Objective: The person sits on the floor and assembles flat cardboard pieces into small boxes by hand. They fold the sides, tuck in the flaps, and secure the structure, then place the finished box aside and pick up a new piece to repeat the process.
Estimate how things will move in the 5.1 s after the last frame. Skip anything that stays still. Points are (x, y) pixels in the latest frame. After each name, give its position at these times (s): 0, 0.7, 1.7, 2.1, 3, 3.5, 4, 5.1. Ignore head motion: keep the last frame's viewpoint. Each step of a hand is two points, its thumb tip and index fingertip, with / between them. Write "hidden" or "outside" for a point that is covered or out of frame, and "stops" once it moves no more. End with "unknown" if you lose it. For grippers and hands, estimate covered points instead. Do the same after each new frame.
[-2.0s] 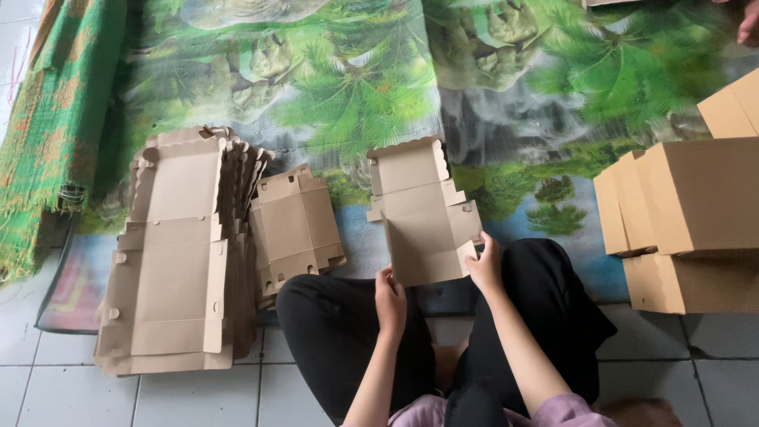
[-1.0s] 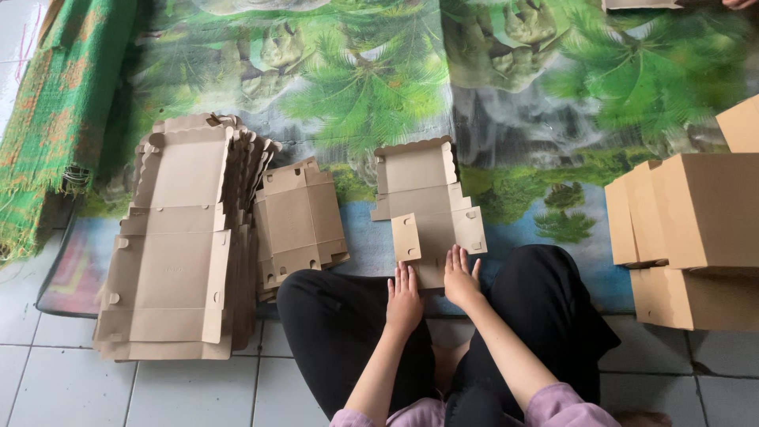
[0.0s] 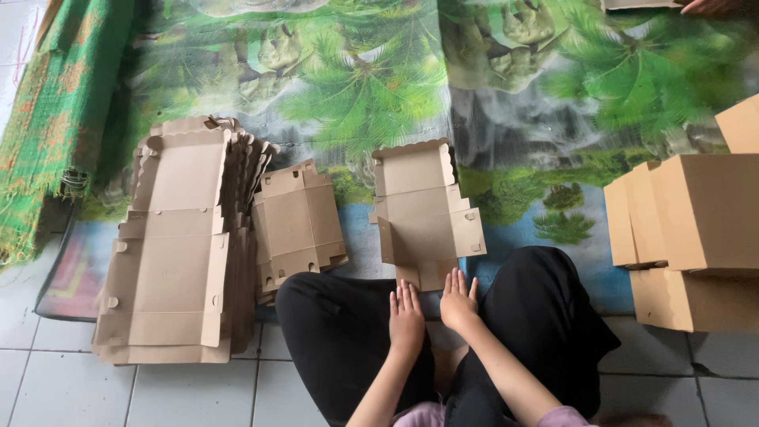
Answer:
left hand: (417, 306)/(411, 285) (418, 309)/(411, 285) (417, 310)/(411, 284) (417, 308)/(411, 284) (417, 310)/(412, 287) (418, 311)/(410, 287) (418, 313)/(412, 286) (419, 296)/(407, 266)
right hand: (453, 301)/(451, 273) (452, 294)/(450, 267) (474, 263)/(485, 243) (450, 272)/(440, 248) (447, 235)/(439, 217) (445, 258)/(438, 237) (451, 283)/(443, 259) (454, 302)/(444, 267)

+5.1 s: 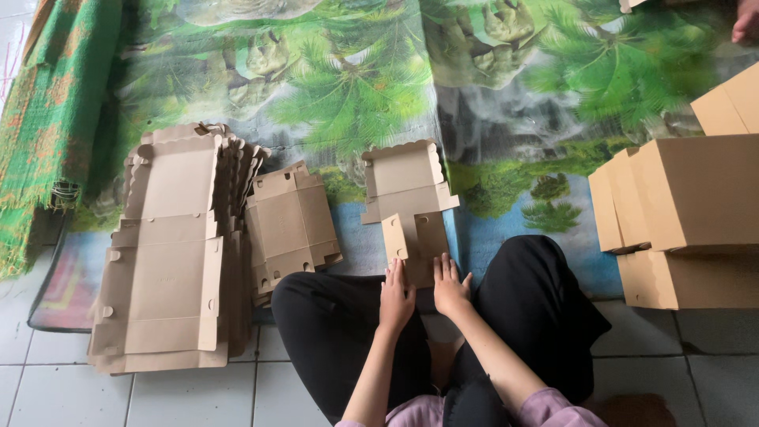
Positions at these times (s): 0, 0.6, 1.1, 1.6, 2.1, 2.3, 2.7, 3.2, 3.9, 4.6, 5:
left hand: (413, 288)/(400, 259) (418, 295)/(405, 266) (413, 299)/(407, 274) (436, 314)/(409, 283) (435, 313)/(408, 281) (435, 313)/(407, 276) (434, 312)/(406, 274) (435, 314)/(409, 283) (429, 310)/(410, 281) (422, 312)/(411, 283) (433, 311)/(408, 282)
right hand: (448, 294)/(437, 260) (442, 301)/(440, 265) (417, 290)/(400, 262) (410, 280)/(390, 252) (403, 266)/(388, 234) (406, 258)/(387, 227) (406, 251)/(386, 223) (400, 262)/(388, 235) (406, 284)/(392, 256) (403, 277)/(388, 253) (401, 265)/(385, 240)

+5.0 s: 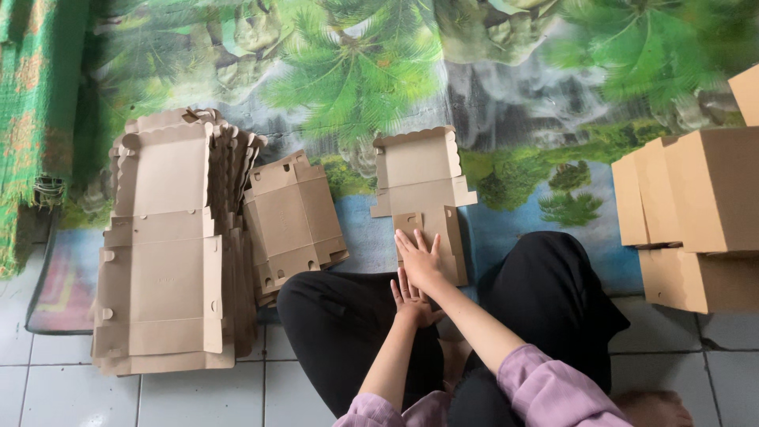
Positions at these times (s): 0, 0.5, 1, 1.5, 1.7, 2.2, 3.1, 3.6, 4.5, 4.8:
right hand: (414, 265)/(396, 238) (415, 248)/(395, 221) (412, 250)/(395, 220) (416, 277)/(401, 245) (419, 281)/(404, 253) (473, 249)/(447, 248) (463, 244)/(444, 207) (457, 238)/(443, 207) (453, 211)/(443, 185) (453, 217)/(442, 193)

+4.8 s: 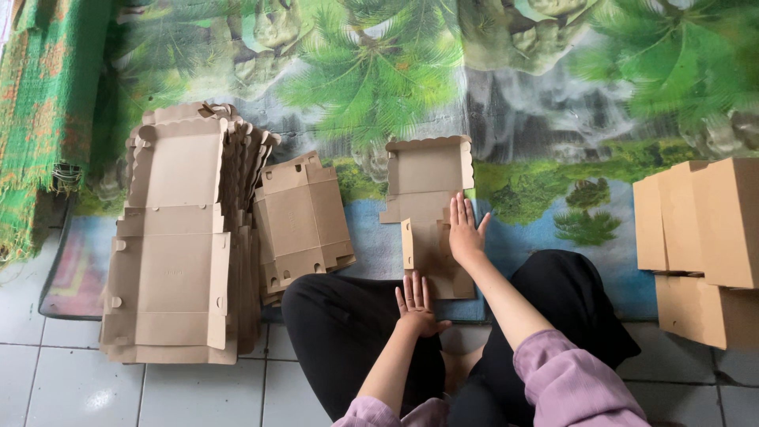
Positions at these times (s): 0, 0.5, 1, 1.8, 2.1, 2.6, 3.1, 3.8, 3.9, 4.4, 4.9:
right hand: (463, 226)/(453, 200) (457, 248)/(455, 225) (456, 270)/(455, 247) (457, 303)/(456, 279) (452, 310)/(457, 285) (394, 260)/(372, 250) (404, 246)/(385, 226) (417, 231)/(405, 208) (417, 227)/(404, 205) (415, 222)/(403, 197) (420, 240)/(408, 216)

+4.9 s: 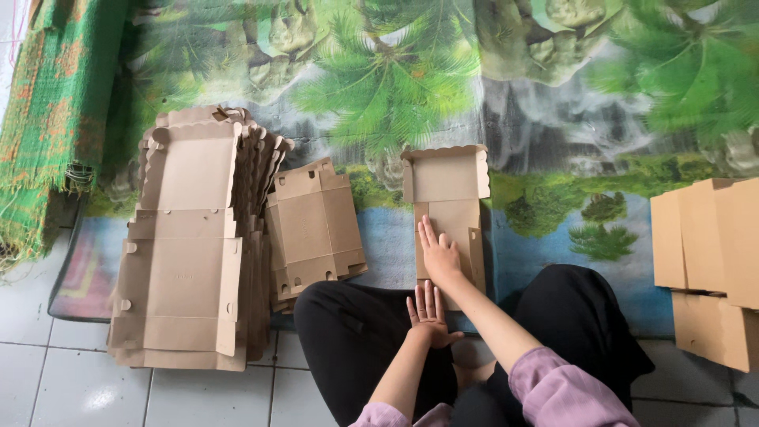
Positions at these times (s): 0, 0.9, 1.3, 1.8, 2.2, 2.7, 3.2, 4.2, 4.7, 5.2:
left hand: (466, 334)/(436, 291) (465, 333)/(437, 293) (445, 308)/(432, 283) (439, 298)/(416, 282) (424, 280)/(417, 278) (415, 283)/(414, 283) (432, 292)/(432, 284) (445, 297)/(440, 304) (446, 298)/(441, 305) (450, 301)/(444, 308)
right hand: (432, 250)/(420, 225) (458, 321)/(444, 287) (461, 307)/(454, 283) (451, 316)/(440, 295) (442, 305)/(443, 302) (442, 319)/(443, 318) (450, 294)/(452, 294) (461, 290)/(462, 293) (448, 305)/(445, 300) (453, 304)/(451, 298)

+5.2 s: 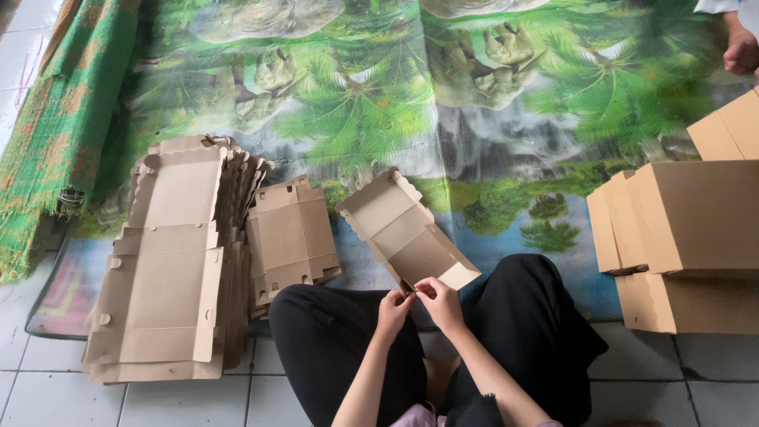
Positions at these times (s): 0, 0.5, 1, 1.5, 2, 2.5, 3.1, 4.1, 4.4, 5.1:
small brown cardboard box blank with scalloped lid: (406, 232) (408, 234) (414, 238) (417, 243) (417, 243) (416, 245) (416, 245) (417, 243) (417, 238) (414, 233)
left hand: (416, 294)/(412, 301) (418, 292)/(415, 297) (417, 296)/(415, 299) (421, 303)/(414, 305) (422, 298)/(416, 303) (414, 302)/(413, 303) (418, 301)/(414, 300) (400, 290)/(409, 291) (384, 289)/(382, 282) (390, 295)/(387, 286)
right hand: (418, 293)/(416, 287) (416, 293)/(416, 288) (418, 297)/(418, 289) (420, 302)/(416, 293) (421, 296)/(419, 291) (421, 305)/(417, 296) (423, 300)/(418, 293) (414, 300)/(419, 300) (414, 290)/(419, 295) (451, 265)/(457, 261)

